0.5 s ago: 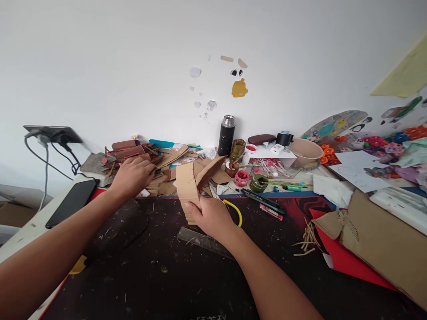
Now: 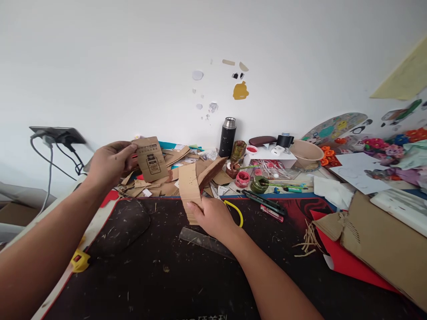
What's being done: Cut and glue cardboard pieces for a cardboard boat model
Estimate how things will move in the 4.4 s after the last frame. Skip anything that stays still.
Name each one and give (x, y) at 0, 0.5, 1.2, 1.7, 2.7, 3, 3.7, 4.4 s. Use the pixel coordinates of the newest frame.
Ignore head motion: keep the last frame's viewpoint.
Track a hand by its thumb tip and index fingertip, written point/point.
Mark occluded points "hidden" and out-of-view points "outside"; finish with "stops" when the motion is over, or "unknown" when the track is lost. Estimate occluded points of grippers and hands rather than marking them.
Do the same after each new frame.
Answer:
long creased cardboard strip: (190, 193) (190, 195) (181, 225) stops
short cardboard piece with printed back: (151, 158) (154, 163) (175, 172) (200, 175) (201, 177) (203, 177) (202, 173) (199, 171)
left hand: (138, 145)/(138, 150) (141, 148)/(136, 151) (165, 152)/(164, 158) (186, 164)/(185, 169) (190, 170)/(183, 178) (191, 170)/(188, 176) (192, 172)/(191, 173) (188, 165)/(180, 174)
right hand: (188, 203)/(196, 209) (189, 204)/(196, 210) (204, 182)/(203, 198) (216, 175)/(218, 187) (216, 176)/(221, 191) (219, 177)/(222, 191) (218, 177)/(223, 191) (218, 175)/(219, 190)

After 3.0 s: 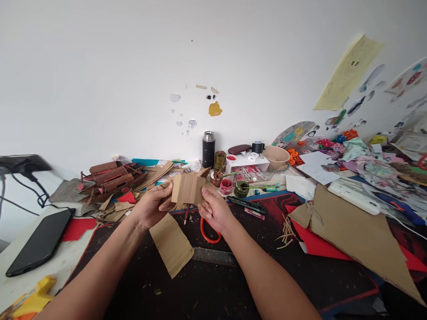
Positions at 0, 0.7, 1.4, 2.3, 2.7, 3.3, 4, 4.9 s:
long creased cardboard strip: (171, 244) (171, 244) (171, 244) (171, 244) (171, 244) (171, 244) (173, 244) (171, 201)
short cardboard piece with printed back: (188, 189) (187, 185) (183, 185) (180, 190) (183, 191) (184, 195) (186, 194) (185, 191)
left hand: (176, 185)/(173, 190) (177, 186)/(175, 187) (172, 180)/(165, 189) (175, 186)/(162, 197) (177, 182)/(165, 196) (173, 195)/(170, 199) (148, 244)/(175, 212) (176, 188)/(178, 193)
right hand: (202, 187)/(208, 200) (202, 187)/(209, 200) (202, 186)/(205, 199) (195, 191)/(197, 202) (193, 193)/(194, 200) (190, 195)/(195, 207) stops

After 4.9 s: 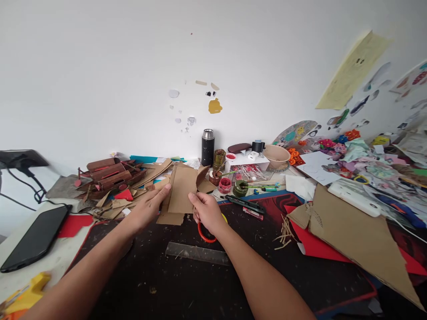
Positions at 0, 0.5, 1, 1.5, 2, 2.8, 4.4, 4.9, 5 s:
long creased cardboard strip: (168, 200) (181, 195) (183, 191) (175, 186) (176, 187) (176, 186) hidden hidden hidden
short cardboard piece with printed back: (183, 189) (185, 190) (182, 189) (173, 183) (174, 185) (174, 185) (181, 189) (137, 202) (140, 182)
left hand: (174, 186)/(175, 191) (188, 192)/(186, 193) (183, 190)/(182, 185) (174, 186)/(172, 179) (175, 187)/(172, 183) (176, 186)/(175, 183) unknown
right hand: (187, 192)/(195, 206) (188, 193)/(196, 207) (186, 196)/(195, 207) (189, 192)/(194, 206) (187, 194)/(191, 209) (187, 192)/(191, 206) (184, 197)/(191, 211) (138, 202)/(159, 214) (141, 182)/(157, 197)

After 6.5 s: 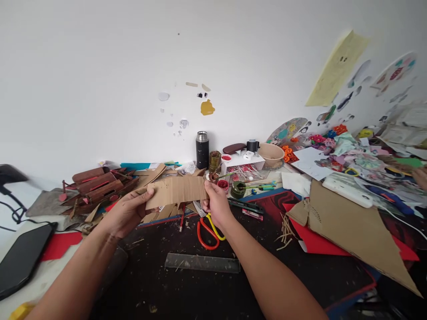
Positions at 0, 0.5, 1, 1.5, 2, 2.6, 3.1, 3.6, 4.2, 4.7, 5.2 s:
long creased cardboard strip: (176, 191) (178, 192) (163, 190) (163, 222) (167, 209) (200, 182) (202, 180) (200, 182) (193, 187) (180, 199) (176, 202)
curved brown cardboard piece: (190, 184) (190, 184) (190, 184) (190, 184) (190, 184) (190, 184) (190, 184) (178, 195) (160, 182) (150, 181) (166, 178)
left hand: (157, 192)/(157, 190) (156, 187)/(160, 180) (141, 177)/(139, 177) (154, 188)/(152, 193) (149, 177)/(159, 187) (178, 215)/(176, 202) (184, 205)/(179, 199) (176, 204)/(173, 201) (152, 190)/(150, 192) (139, 177)/(136, 193) (171, 191)/(166, 202)
right hand: (204, 178)/(203, 190) (202, 180)/(200, 191) (192, 188)/(193, 201) (169, 214)/(176, 226) (176, 206)/(187, 219) (207, 179)/(203, 193) (211, 177)/(208, 193) (207, 179)/(205, 195) (200, 184)/(199, 199) (186, 197)/(195, 211) (181, 201)/(187, 215)

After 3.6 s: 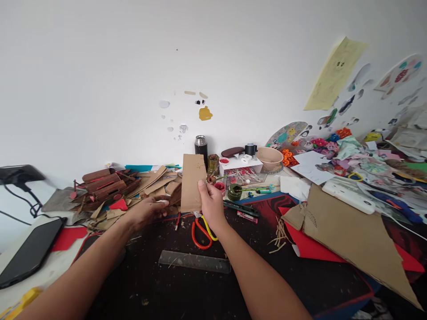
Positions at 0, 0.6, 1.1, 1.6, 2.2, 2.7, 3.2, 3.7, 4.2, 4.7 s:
long creased cardboard strip: (193, 183) (187, 188) (175, 199) (171, 201) (177, 210) (179, 212) (178, 216) (175, 213) (174, 211) (178, 215)
curved brown cardboard piece: (174, 196) (159, 183) (150, 182) (162, 178) stops
left hand: (172, 204)/(171, 202) (152, 190)/(150, 192) (140, 178)/(137, 193) (166, 191)/(162, 201) (173, 191)/(172, 203) (175, 194)/(177, 204) (174, 192)/(182, 202) (166, 189)/(174, 195) (171, 189)/(177, 195) (177, 195)/(183, 200)
right hand: (200, 180)/(199, 196) (193, 185)/(193, 200) (181, 197)/(189, 211) (176, 200)/(182, 214) (180, 197)/(186, 211) (185, 192)/(186, 209) (184, 193)/(177, 207) (180, 196)/(173, 205) (178, 197)/(171, 205) (181, 196)/(178, 210)

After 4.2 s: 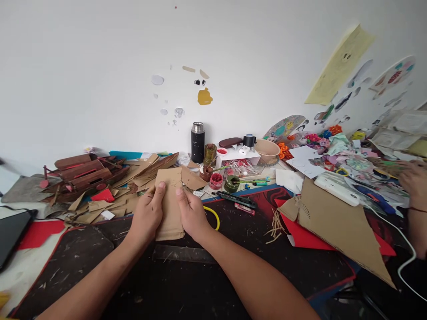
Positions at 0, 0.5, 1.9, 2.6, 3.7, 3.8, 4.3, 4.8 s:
long creased cardboard strip: (169, 204) (175, 208) (173, 186) (169, 190) (170, 192) (166, 193) (157, 178) (159, 161)
left hand: (166, 180)/(173, 186) (173, 186)/(179, 192) (160, 184)/(157, 184) (160, 182)/(160, 184) (163, 211)/(171, 176) (164, 211)/(173, 181) (162, 182)/(162, 166) (154, 164)/(165, 153)
right hand: (175, 188)/(166, 197) (178, 188)/(174, 202) (192, 174)/(190, 189) (187, 178)/(185, 193) (181, 178)/(178, 194) (180, 180)/(174, 196) (164, 195)/(157, 217) (151, 209)/(152, 228)

